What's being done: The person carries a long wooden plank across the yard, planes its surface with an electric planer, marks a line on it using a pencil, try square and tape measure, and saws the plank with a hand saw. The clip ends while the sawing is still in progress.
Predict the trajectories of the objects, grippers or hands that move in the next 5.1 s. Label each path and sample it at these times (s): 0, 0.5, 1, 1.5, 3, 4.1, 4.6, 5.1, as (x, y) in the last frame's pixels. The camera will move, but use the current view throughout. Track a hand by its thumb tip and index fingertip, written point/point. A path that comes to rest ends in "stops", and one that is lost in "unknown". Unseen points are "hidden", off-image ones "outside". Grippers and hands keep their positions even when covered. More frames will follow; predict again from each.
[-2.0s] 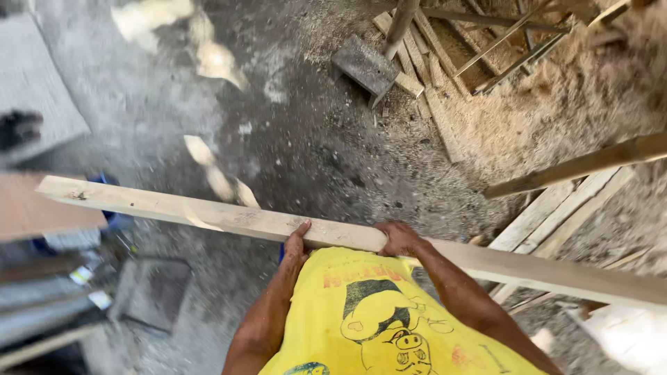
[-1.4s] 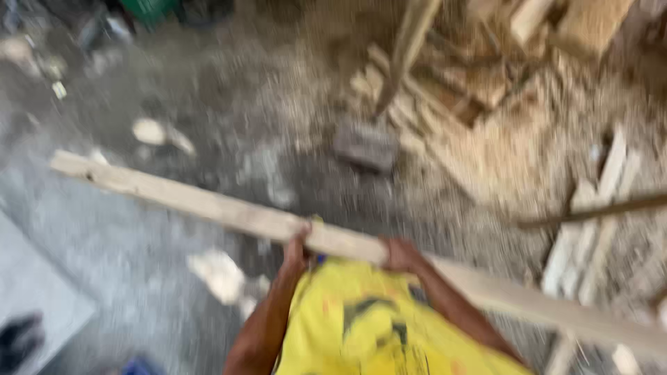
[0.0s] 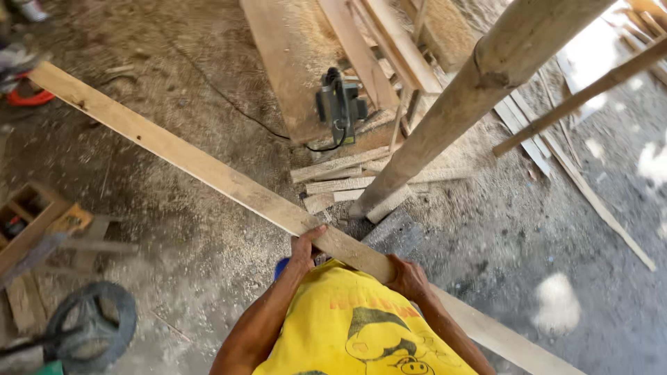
long wooden plank: (313, 229) (286, 168) (293, 121) (275, 61) (282, 57) (289, 82) (292, 90) outside
dark electric planer: (340, 106) (340, 106) (340, 106) (340, 106) (338, 109) (352, 177) (393, 256) (341, 319)
left hand: (322, 227)/(321, 225) (303, 182)/(302, 178) (311, 146)/(311, 149) (298, 95)/(301, 107) (310, 157)/(311, 155) (341, 211)/(339, 208) (339, 235)/(352, 228) (330, 238)/(354, 241)
right hand: (381, 286)/(386, 256) (327, 255)/(346, 235) (317, 218)/(337, 206) (296, 159)/(318, 150) (336, 125)/(354, 112) (357, 197)/(362, 188) (389, 275)/(400, 269) (346, 312)/(345, 322)

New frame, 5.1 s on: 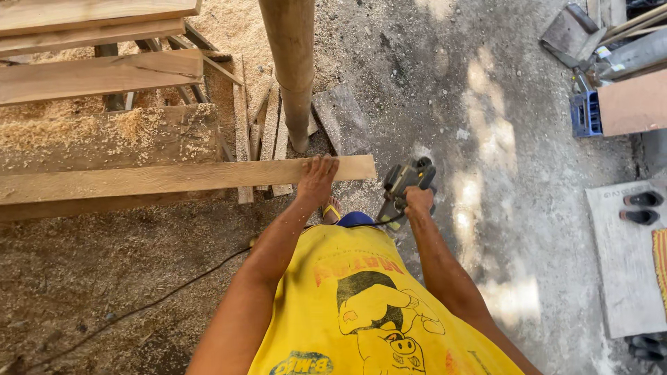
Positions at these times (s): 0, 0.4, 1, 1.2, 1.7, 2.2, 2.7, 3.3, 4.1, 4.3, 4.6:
dark electric planer: (406, 190) (378, 224) (146, 299) (98, 332) outside outside outside outside outside outside outside
left hand: (329, 179)/(339, 156) (312, 218)/(302, 188) (163, 297)/(161, 294) (113, 321)/(107, 318) outside outside outside outside outside outside outside
right hand: (404, 183)/(412, 186) (378, 215)/(383, 219) (171, 282)/(168, 276) (121, 304)/(116, 300) outside outside outside outside outside outside outside

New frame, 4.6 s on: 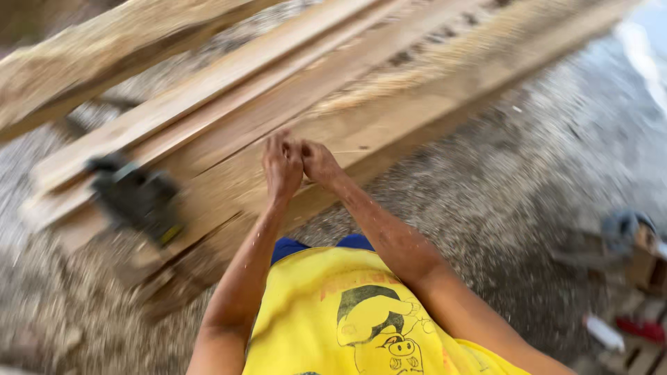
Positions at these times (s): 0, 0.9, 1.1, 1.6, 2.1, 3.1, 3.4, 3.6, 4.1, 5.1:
hand saw with wooden handle: (661, 266) (661, 266) (661, 266) (661, 266) (661, 266) outside outside outside outside outside
left hand: (297, 142)/(288, 133) (586, 297)/(580, 290) (610, 289)/(603, 284) (666, 302)/(656, 296) outside outside outside outside outside outside
right hand: (297, 154)/(290, 151) (579, 308)/(577, 308) (607, 310)/(603, 311) outside outside outside outside outside outside outside

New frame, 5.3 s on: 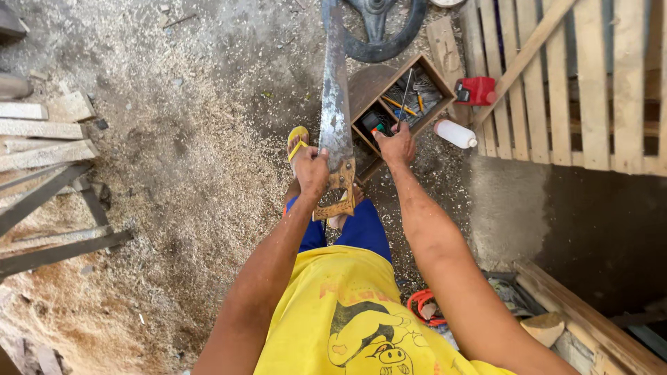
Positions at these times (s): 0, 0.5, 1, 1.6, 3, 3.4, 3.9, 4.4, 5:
hand saw with wooden handle: (335, 115) (309, 118) (239, 125) outside outside outside outside outside outside
black and orange tape measure: (375, 124) (380, 123) (292, 126) outside outside outside stops
metal try square: (405, 96) hidden hidden outside outside outside outside outside outside
left hand: (330, 139)/(323, 145) (306, 143)/(301, 152) (240, 156)/(244, 162) outside outside outside outside outside outside
right hand: (369, 126)/(394, 119) (367, 119)/(389, 122) (281, 137)/(300, 126) outside outside outside outside outside outside

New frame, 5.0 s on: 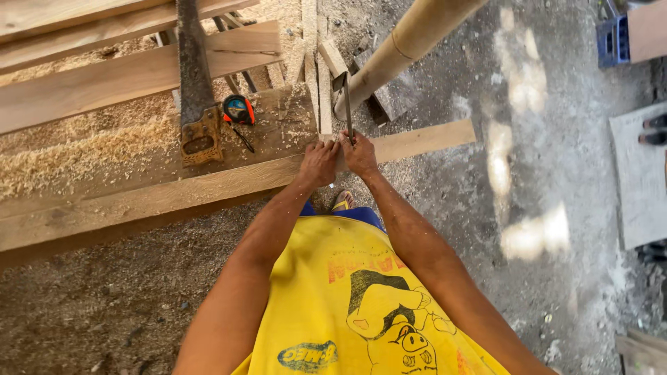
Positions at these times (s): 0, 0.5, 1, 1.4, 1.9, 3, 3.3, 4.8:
long wooden plank: (198, 192) (177, 194) (239, 174) (109, 214) stops
metal try square: (346, 99) (327, 106) (426, 140) (421, 144) (416, 147) (419, 153) (418, 154) (266, 102)
left hand: (331, 170)/(340, 138) (290, 181)/(294, 145) (403, 135)/(386, 116) (419, 127)/(409, 114) (415, 130)/(402, 119) (416, 136)/(404, 122) (415, 134)/(404, 122) (260, 112)/(230, 96)
right hand: (335, 127)/(338, 125) (324, 134)/(319, 143) (428, 162)/(413, 180) (422, 166)/(410, 185) (420, 174)/(412, 183) (427, 146)/(426, 133) (425, 145)/(423, 134) (291, 137)/(296, 126)

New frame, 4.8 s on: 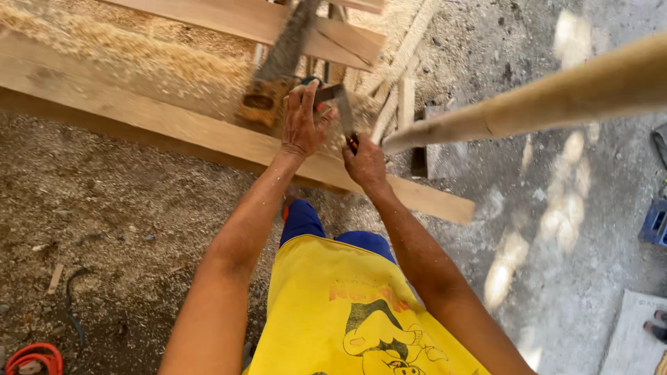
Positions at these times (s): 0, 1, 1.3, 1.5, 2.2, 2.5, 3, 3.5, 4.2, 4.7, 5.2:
long wooden plank: (198, 129) (198, 129) (198, 129) (198, 129) (198, 129) (198, 129) (198, 129) (198, 129) (247, 150) (219, 146) (221, 145)
hand saw with wooden handle: (279, 63) (279, 63) (279, 63) (279, 63) (295, 15) (294, 26) (318, 33) (367, 114) (428, 176) (407, 176) (408, 190)
metal try square: (342, 104) outside outside outside (268, 3) stops
left hand: (334, 110)/(316, 81) (274, 13)/(281, 19) (271, 19)/(274, 7) (268, 20)/(272, 9) (286, 52)/(281, 53) (292, 58)/(288, 68) (313, 47)/(311, 49) (342, 132)/(341, 124) (365, 192)/(393, 170) (331, 193)/(354, 165) (326, 190)/(346, 163)
right hand: (345, 146)/(354, 139) (256, 12)/(273, 23) (269, 2)/(281, 14) (266, 1)/(276, 25) (288, 50)/(298, 52) (281, 75)/(298, 81) (318, 101)/(317, 115) (364, 152)/(370, 155) (400, 214)/(412, 222) (380, 209)/(389, 219) (379, 223)/(387, 234)

